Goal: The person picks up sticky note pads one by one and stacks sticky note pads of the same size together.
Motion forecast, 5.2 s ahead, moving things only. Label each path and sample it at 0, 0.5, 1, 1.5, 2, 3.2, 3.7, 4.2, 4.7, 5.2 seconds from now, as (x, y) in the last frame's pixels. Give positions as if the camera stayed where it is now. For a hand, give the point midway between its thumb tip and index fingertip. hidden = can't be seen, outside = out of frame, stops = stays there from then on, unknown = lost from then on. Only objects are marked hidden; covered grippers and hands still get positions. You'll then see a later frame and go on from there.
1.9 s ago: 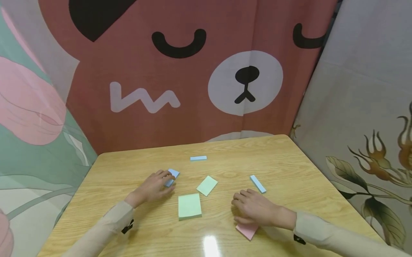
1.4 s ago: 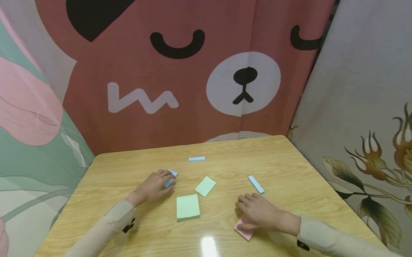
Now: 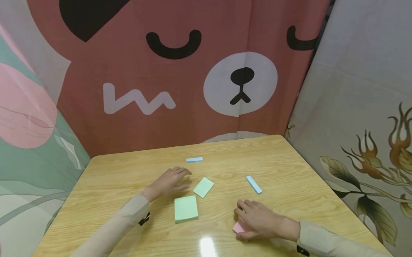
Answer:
pink rectangular sticky note pad: (243, 228) (243, 228) (243, 228) (243, 228) (244, 228) (244, 227) (243, 227) (242, 226) (240, 224) (233, 219)
left hand: (192, 181) (197, 183) (201, 185) stops
right hand: (237, 226) (237, 227) (237, 227) (237, 227) (237, 227) (240, 229) (240, 227) (239, 225) (237, 223) (231, 218)

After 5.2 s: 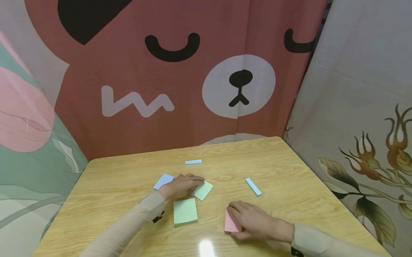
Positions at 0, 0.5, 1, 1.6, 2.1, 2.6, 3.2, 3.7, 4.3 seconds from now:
pink rectangular sticky note pad: (232, 221) (227, 219) (222, 217) (217, 210) (213, 209) stops
right hand: (231, 220) (224, 220) (220, 218) (216, 211) (212, 210) (212, 210) (216, 208) (219, 207) (219, 207)

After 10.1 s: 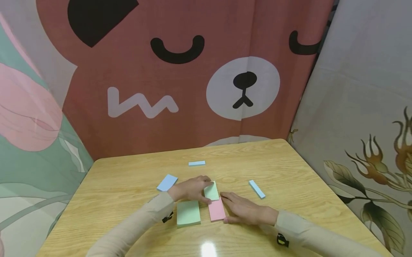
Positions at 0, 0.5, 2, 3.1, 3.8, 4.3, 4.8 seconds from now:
small green rectangular sticky note pad: (211, 191) (214, 195) (216, 206) stops
left hand: (215, 193) (217, 197) (220, 207) (221, 210) (222, 207) stops

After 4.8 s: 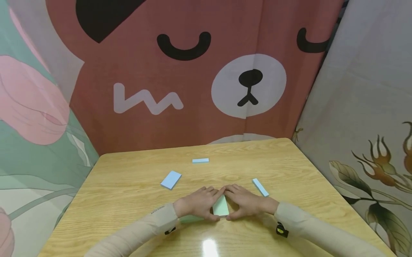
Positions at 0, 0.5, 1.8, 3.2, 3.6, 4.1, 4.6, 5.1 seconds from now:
left hand: (225, 203) (225, 203) (205, 186) (184, 180) (178, 182) stops

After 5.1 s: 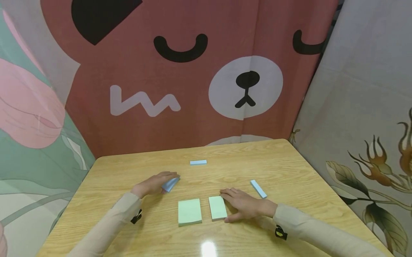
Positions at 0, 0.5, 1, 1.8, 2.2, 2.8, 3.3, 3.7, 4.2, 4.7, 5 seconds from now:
blue rectangular sticky note pad: (169, 183) (169, 184) (167, 184) (171, 181) (174, 181) (177, 182) (179, 182) (181, 182) (186, 184) (188, 186) (190, 187)
left hand: (173, 185) (174, 185) (174, 186) (177, 184) (179, 183) (181, 183) (183, 184) (186, 183) (190, 185) (193, 187) (194, 188)

